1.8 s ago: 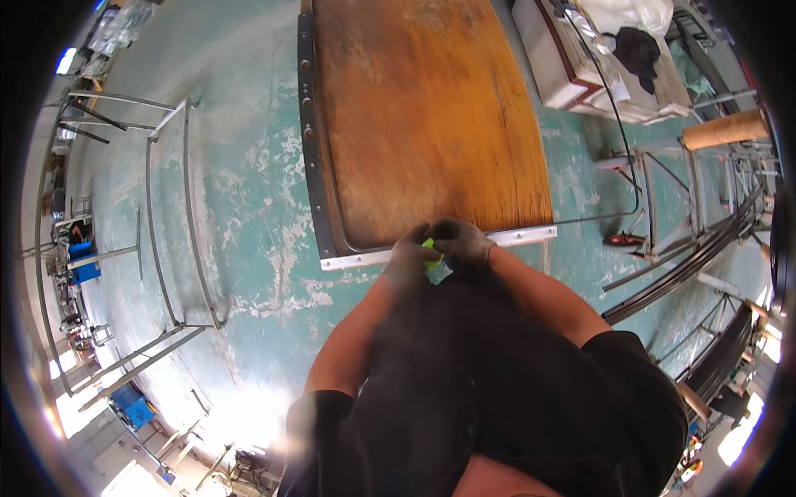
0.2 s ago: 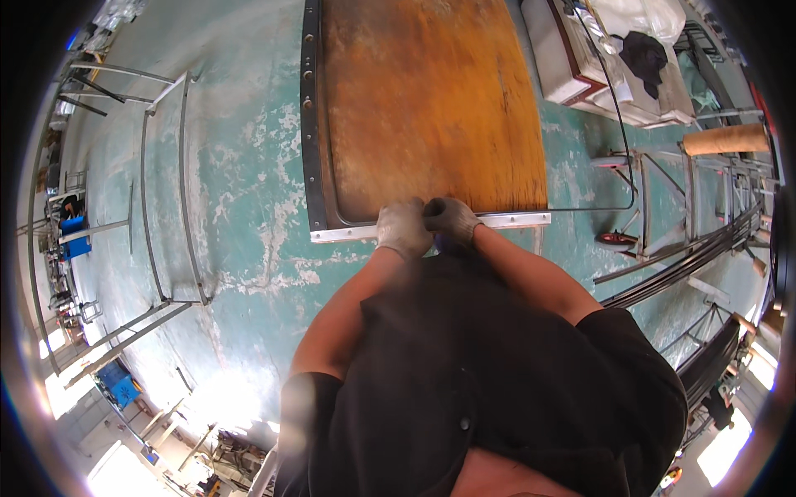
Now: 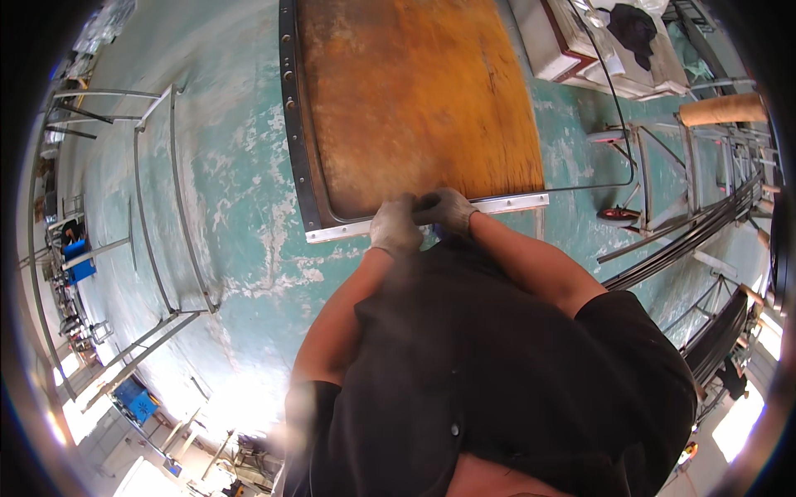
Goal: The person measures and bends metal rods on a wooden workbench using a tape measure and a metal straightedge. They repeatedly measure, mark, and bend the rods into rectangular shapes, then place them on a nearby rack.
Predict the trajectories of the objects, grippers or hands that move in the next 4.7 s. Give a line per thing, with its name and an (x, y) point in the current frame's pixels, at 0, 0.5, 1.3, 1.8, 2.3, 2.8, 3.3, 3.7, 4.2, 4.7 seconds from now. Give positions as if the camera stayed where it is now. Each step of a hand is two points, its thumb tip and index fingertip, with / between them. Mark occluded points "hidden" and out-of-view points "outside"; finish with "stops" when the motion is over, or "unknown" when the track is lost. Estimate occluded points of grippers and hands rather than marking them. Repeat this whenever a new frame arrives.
green tape measure: hidden (407, 218) (397, 211) (408, 217) (362, 266) (343, 333) (366, 257) (399, 232) (335, 392) (371, 307)
left hand: (422, 227)/(408, 198) (419, 223)/(405, 186) (405, 220)/(397, 182) (416, 218)/(413, 182) (376, 261)/(371, 259) (336, 313)/(342, 316) (359, 235)/(365, 240) (407, 222)/(404, 222) (345, 380)/(347, 388) (369, 292)/(374, 298)
right hand: (413, 219)/(417, 213) (416, 218)/(412, 203) (417, 206)/(416, 201) (412, 216)/(409, 208) (416, 197)/(416, 194) (425, 209)/(424, 207) (431, 208)/(425, 204) (413, 205)/(417, 203) (419, 192)/(424, 197) (410, 201)/(420, 204)

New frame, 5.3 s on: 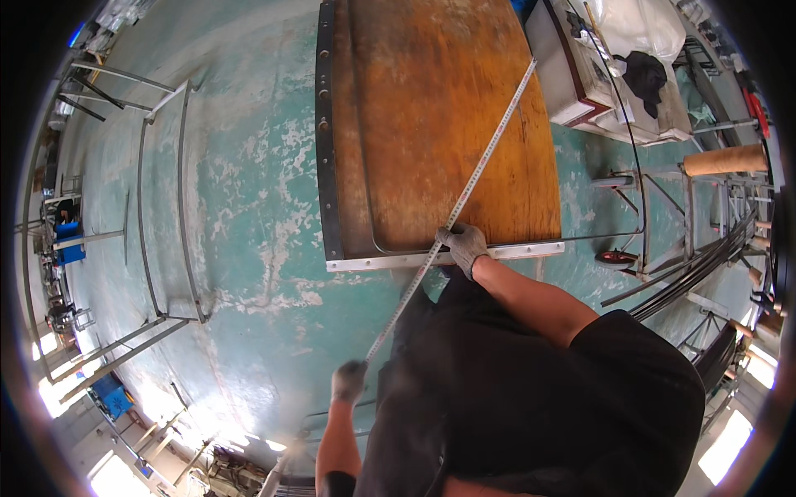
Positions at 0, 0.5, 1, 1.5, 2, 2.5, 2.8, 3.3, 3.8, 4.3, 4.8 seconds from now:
green tape measure: (357, 376) (369, 412) (397, 294) (349, 325) (348, 362) (361, 288) (364, 263) (372, 261) stops
left hand: (365, 364)/(363, 373) (369, 396)/(372, 399) (388, 324)/(384, 326) (353, 339)/(349, 339) (350, 351)/(352, 352) (356, 263)/(361, 269) (360, 239)/(366, 245) (369, 241)/(375, 244) stops
right hand: (440, 229)/(442, 236) (435, 241)/(441, 241) (429, 247)/(428, 243) (430, 248)/(431, 247) stops

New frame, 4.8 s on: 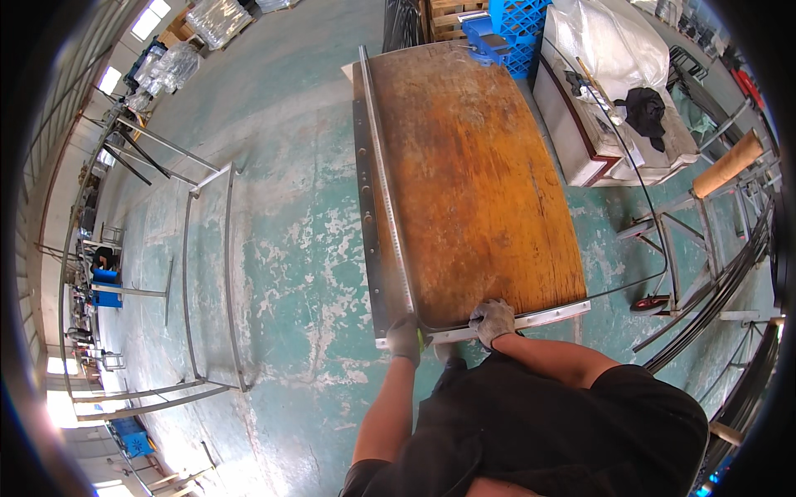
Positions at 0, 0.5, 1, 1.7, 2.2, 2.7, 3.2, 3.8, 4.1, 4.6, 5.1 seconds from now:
green tape measure: (418, 335) (421, 338) (421, 339) (438, 373) (438, 389) (419, 397) stops
left hand: (415, 317)/(419, 318) (416, 317)/(423, 321) (417, 318)/(424, 323) (432, 360)/(437, 366) (436, 374)/(439, 379) (417, 385)/(422, 390) stops

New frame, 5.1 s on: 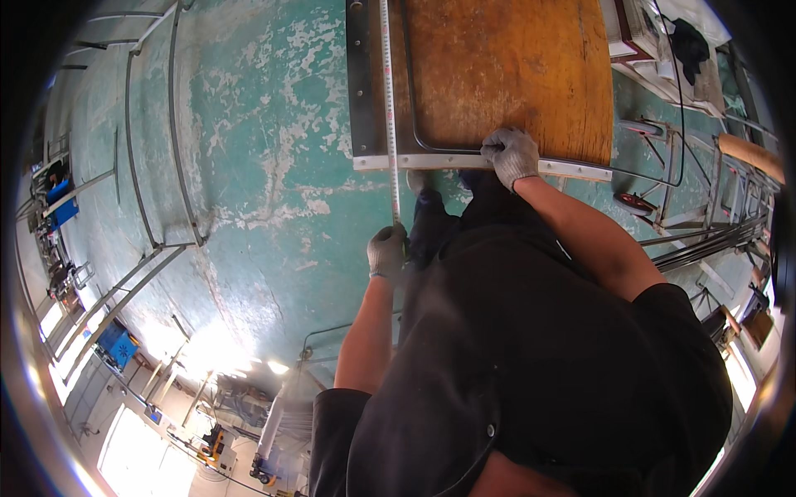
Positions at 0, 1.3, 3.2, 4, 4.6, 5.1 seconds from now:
green tape measure: (400, 241) (407, 158) (365, 209) (365, 238) (348, 240) (348, 239)
U-shaped bent metal rod: (567, 162) (565, 171) hidden hidden (713, 244) (540, 180)
left hand: (401, 224)/(405, 232) (408, 128)/(409, 132) (355, 186)/(358, 189) (364, 216)/(366, 221) (354, 227)/(352, 229) (340, 218)/(345, 224)
right hand: (488, 148)/(491, 144) (651, 173)/(643, 177) unknown

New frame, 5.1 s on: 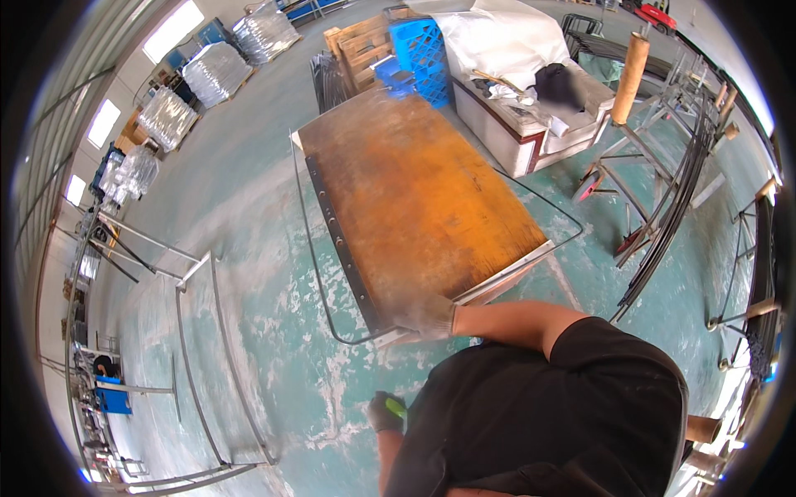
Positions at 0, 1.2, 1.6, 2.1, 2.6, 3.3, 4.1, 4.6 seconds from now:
green tape measure: (394, 406) (382, 333) hidden hidden hidden hidden (443, 320) (446, 346)
U-shaped bent metal rod: (485, 283) (525, 283) (531, 251) (511, 257) (503, 265) stops
left hand: (382, 392)/(387, 395) (392, 320)/(383, 321) (372, 306)/(369, 309) (406, 304)/(405, 304) (411, 308)/(408, 309) (416, 313)/(413, 315) (450, 320)/(447, 319) (445, 341)/(440, 339)
right hand: (397, 330)/(403, 321) (542, 273)/(540, 272) (566, 227)/(570, 221) (555, 233)/(560, 230) (558, 230)/(561, 227) (488, 272)/(487, 271) (445, 304)/(444, 304) (439, 305)/(437, 306)

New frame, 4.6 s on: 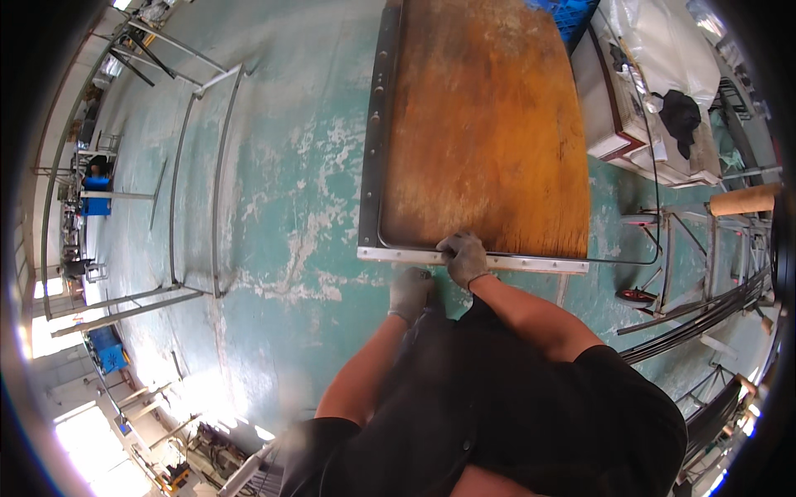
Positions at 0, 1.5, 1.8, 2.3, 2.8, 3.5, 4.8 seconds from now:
green tape measure: (427, 288) (437, 283) (380, 333) (322, 471) (318, 491) (333, 382) (379, 118)
left hand: (429, 284)/(426, 277) (441, 278)/(436, 273) (393, 330)/(389, 336) (332, 460)/(331, 468) (329, 483)/(331, 487) (337, 361)/(341, 366) (383, 104)/(382, 110)
right hand: (445, 249)/(442, 247) (439, 269)/(441, 261) (440, 261)/(442, 256) (443, 246)/(446, 246) (444, 241)/(450, 241) (439, 252)/(440, 248) (436, 259)/(436, 259)

